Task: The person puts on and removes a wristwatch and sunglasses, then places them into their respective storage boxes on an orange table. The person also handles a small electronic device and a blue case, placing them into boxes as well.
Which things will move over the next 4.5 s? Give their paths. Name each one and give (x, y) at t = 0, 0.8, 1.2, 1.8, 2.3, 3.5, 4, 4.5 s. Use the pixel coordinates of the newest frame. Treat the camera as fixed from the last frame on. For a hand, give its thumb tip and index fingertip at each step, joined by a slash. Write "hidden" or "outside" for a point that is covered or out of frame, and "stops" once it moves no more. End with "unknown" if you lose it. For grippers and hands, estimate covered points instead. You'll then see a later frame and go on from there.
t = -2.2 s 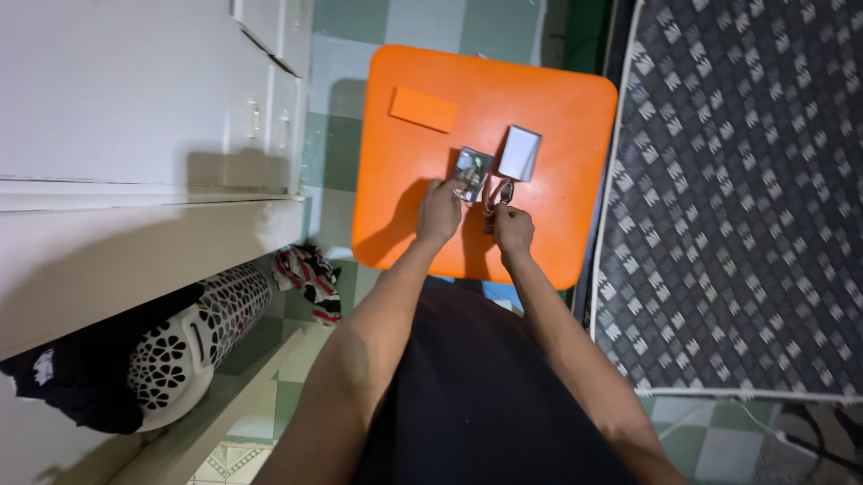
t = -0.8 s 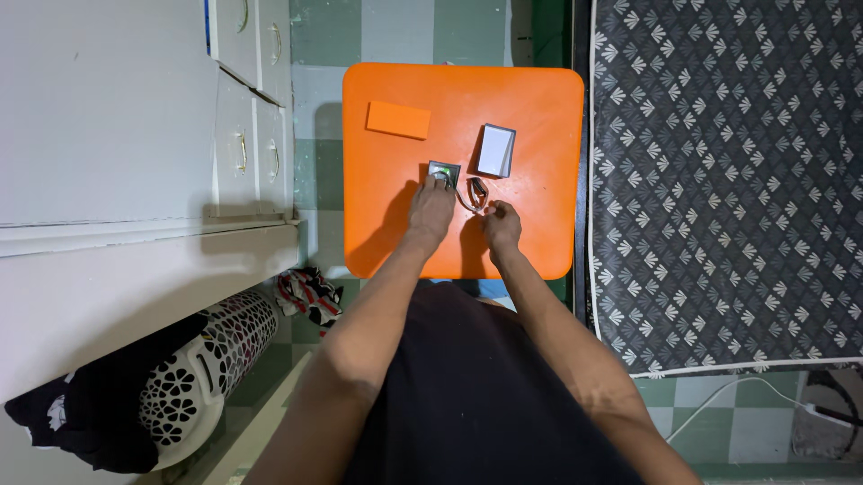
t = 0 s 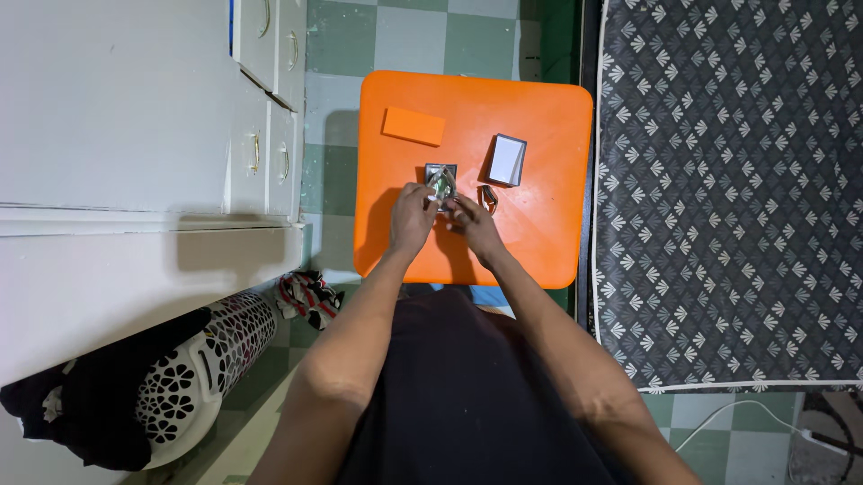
white-faced watch with leather strap: (442, 198) (467, 203) stops
silver metal watch: hidden (437, 187) (437, 187) (434, 187) (436, 195) (430, 204) (428, 196) (431, 182)
left hand: (438, 203)/(434, 192) (429, 241)/(441, 225) (430, 225)/(437, 209) (441, 196)/(438, 192) (438, 197)/(435, 198) (418, 202)/(420, 197) (418, 186)/(430, 182) (415, 185)/(423, 174)
right hand: (457, 209)/(452, 191) (471, 210)/(469, 197) (468, 209)/(464, 210) (463, 232)/(458, 239) (449, 208)/(441, 206) (430, 213)/(437, 198) (419, 209)/(447, 176) (424, 196)/(439, 197)

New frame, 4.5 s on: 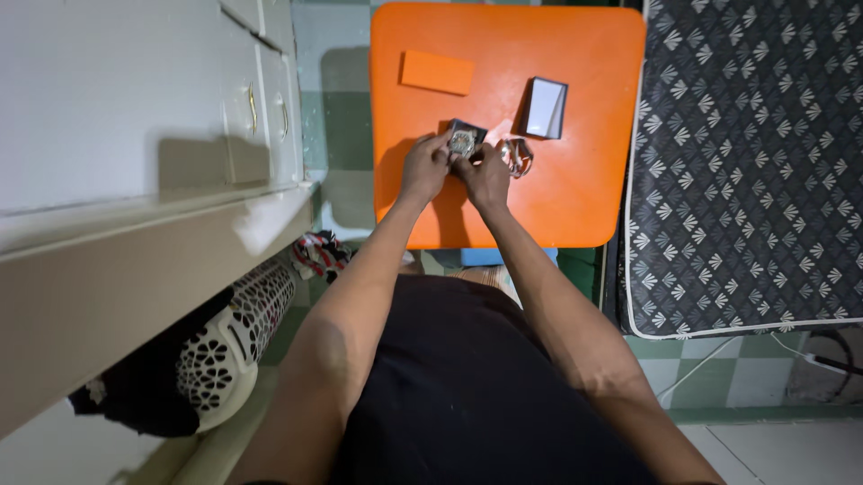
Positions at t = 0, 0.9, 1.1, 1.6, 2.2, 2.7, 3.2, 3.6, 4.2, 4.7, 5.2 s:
blue watch box base: (464, 141) (461, 141) (463, 139) (467, 140) (481, 152) (489, 166) stops
white-faced watch with leather strap: (507, 155) (507, 155) (507, 155) (507, 155) (508, 155) (498, 151) (509, 148) (511, 139) (499, 129) (495, 127) (499, 149)
left hand: (444, 146)/(452, 132) (445, 160)/(452, 149) (447, 164)/(453, 151) (452, 174)/(454, 144) (469, 173)/(471, 157) (491, 138)/(501, 128) (496, 132)/(499, 112) (510, 136)/(517, 131) (500, 132)/(501, 123) (491, 129)/(500, 115) (491, 144)/(496, 130)
right hand: (455, 158)/(471, 157) (448, 163)/(455, 147) (459, 168)/(459, 149) (473, 172)/(472, 152) (493, 184)/(497, 162) (512, 190)/(500, 170) (520, 166)/(524, 175) (532, 159)/(532, 158) (530, 161)/(534, 141) (530, 157)/(524, 140) (504, 168)/(510, 149)

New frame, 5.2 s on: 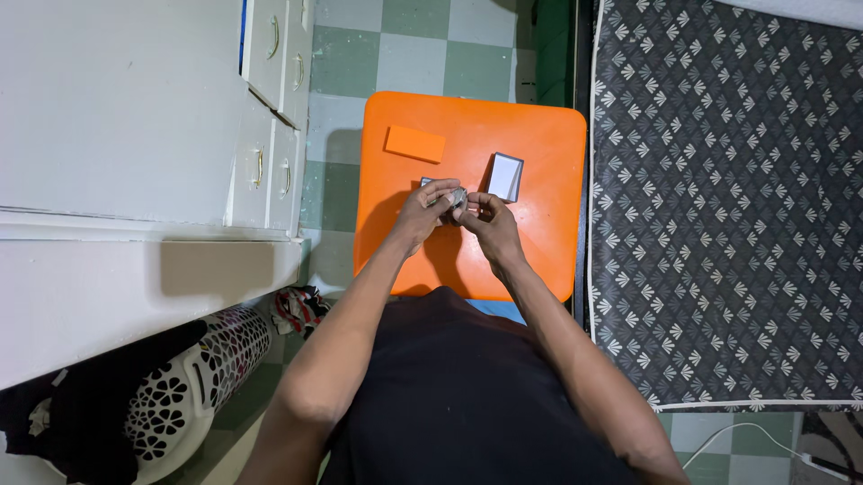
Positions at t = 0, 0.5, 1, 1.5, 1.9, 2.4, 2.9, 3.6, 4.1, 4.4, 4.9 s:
dark watch with brown strap: (485, 212) (485, 212) (485, 212) (485, 212) (485, 212) (485, 212) (486, 212) (480, 174) (452, 167) (444, 169) (434, 191)
white-faced watch with leather strap: (457, 199) (446, 218) (432, 195) (432, 197) (432, 199) (433, 199) (433, 199) hidden hidden hidden hidden
left hand: (451, 195)/(457, 186) (435, 222)/(436, 224) (416, 217)/(423, 204) (420, 222)/(427, 207) (424, 228)/(430, 213) (426, 226)/(430, 213) (433, 225)/(436, 217) (462, 171)/(469, 181) (445, 162)/(448, 162) (433, 161)/(441, 163) (425, 190)/(430, 183)
right hand: (458, 213)/(466, 200) (444, 228)/(448, 228) (432, 205)/(446, 204) (437, 208)/(439, 197) (438, 221)/(436, 214) (463, 218)/(461, 214) (479, 229)/(479, 227) (479, 213)/(486, 181) (450, 224)/(452, 194) (485, 189)/(481, 181) (435, 206)/(443, 197)

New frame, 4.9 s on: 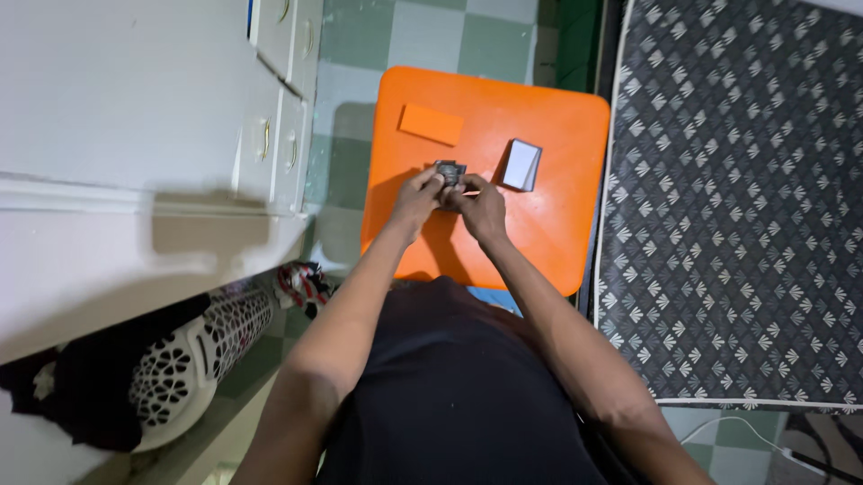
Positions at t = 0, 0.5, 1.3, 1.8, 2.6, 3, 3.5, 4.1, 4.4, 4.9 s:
blue watch box base: (448, 186) (441, 176) (441, 167) (445, 166) (449, 159) (452, 158) (450, 174) (444, 174) (446, 164) (433, 160)
blue box lid with white interior: (522, 164) (522, 164) (522, 164) (522, 164) (522, 164) (521, 164) (462, 164) (443, 176) (454, 181) (446, 164)
left hand: (441, 175)/(445, 168) (435, 208)/(436, 189) (441, 205)/(449, 185) (436, 204)/(440, 183) (442, 214)/(457, 182) (455, 203)/(461, 178) (436, 167)/(440, 163) (432, 173)/(421, 161) (439, 178)/(434, 160) (424, 180)/(422, 161)
right hand: (451, 193)/(459, 184) (450, 186)/(464, 186) (456, 193)/(464, 176) (458, 189)/(461, 186) (470, 191)/(466, 178) (500, 191)/(516, 174) (492, 174)/(484, 187) (459, 189)/(463, 194) (459, 187)/(472, 181) (430, 178)/(468, 141)

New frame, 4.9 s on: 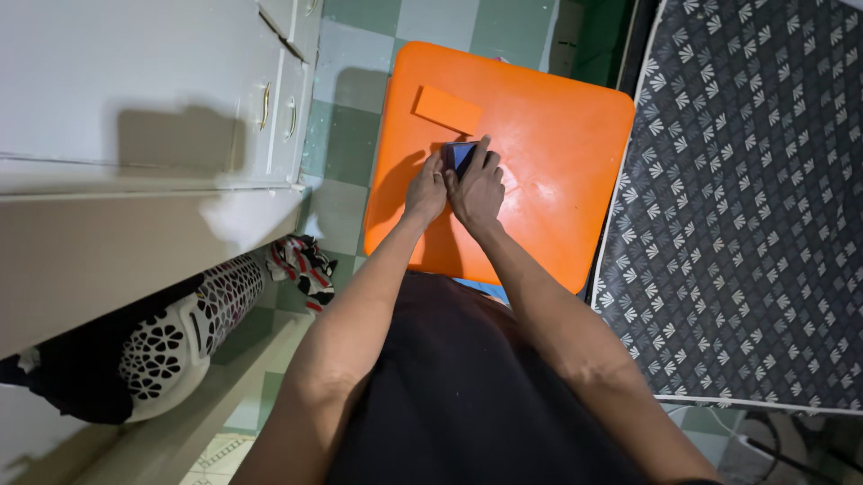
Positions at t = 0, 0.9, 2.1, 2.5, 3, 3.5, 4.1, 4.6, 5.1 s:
blue watch box base: (458, 163) (455, 157) (527, 202) (516, 178) (531, 136) (531, 130) (534, 141) stops
blue box lid with white interior: (462, 158) (455, 151) (523, 184) (524, 167) (527, 128) (525, 122) (523, 130) stops
orange rectangular case: (448, 109) (448, 109) (448, 109) (448, 109) (448, 109) (448, 109) (454, 115) (469, 129) (474, 129)
left hand: (438, 172)/(436, 151) (423, 186)/(426, 177) (517, 194)/(513, 162) (509, 198)/(495, 152) (500, 201)/(487, 164) (461, 192)/(447, 169) (440, 198)/(430, 180) (456, 198)/(446, 181) (457, 168)/(455, 150)
right hand: (446, 172)/(490, 136) (439, 176)/(471, 133) (547, 187)/(540, 174) (515, 174)/(523, 173) (507, 142)/(546, 135) (498, 136)/(538, 113) (462, 145)/(463, 138) (472, 160)/(479, 157) (491, 160)/(493, 141)

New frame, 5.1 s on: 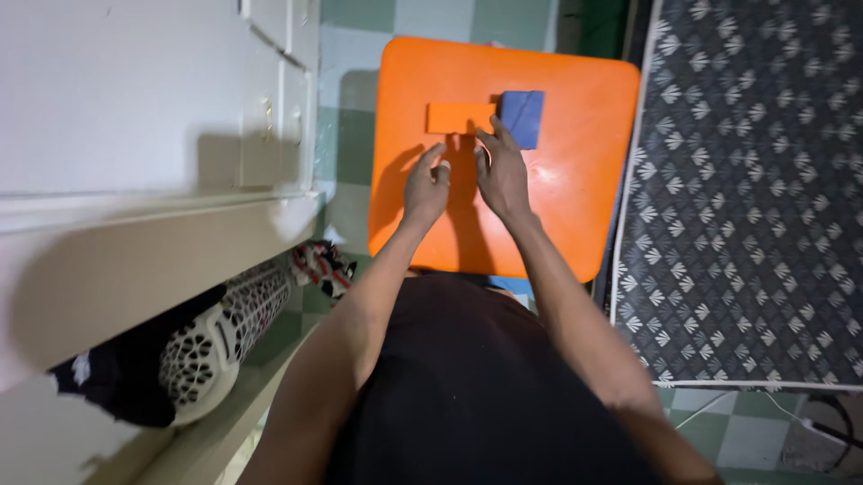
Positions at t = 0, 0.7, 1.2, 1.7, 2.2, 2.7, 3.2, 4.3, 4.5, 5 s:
thin-framed glasses: hidden hidden hidden hidden (516, 162) (475, 165) (472, 163) (474, 156) (471, 151) (434, 153)

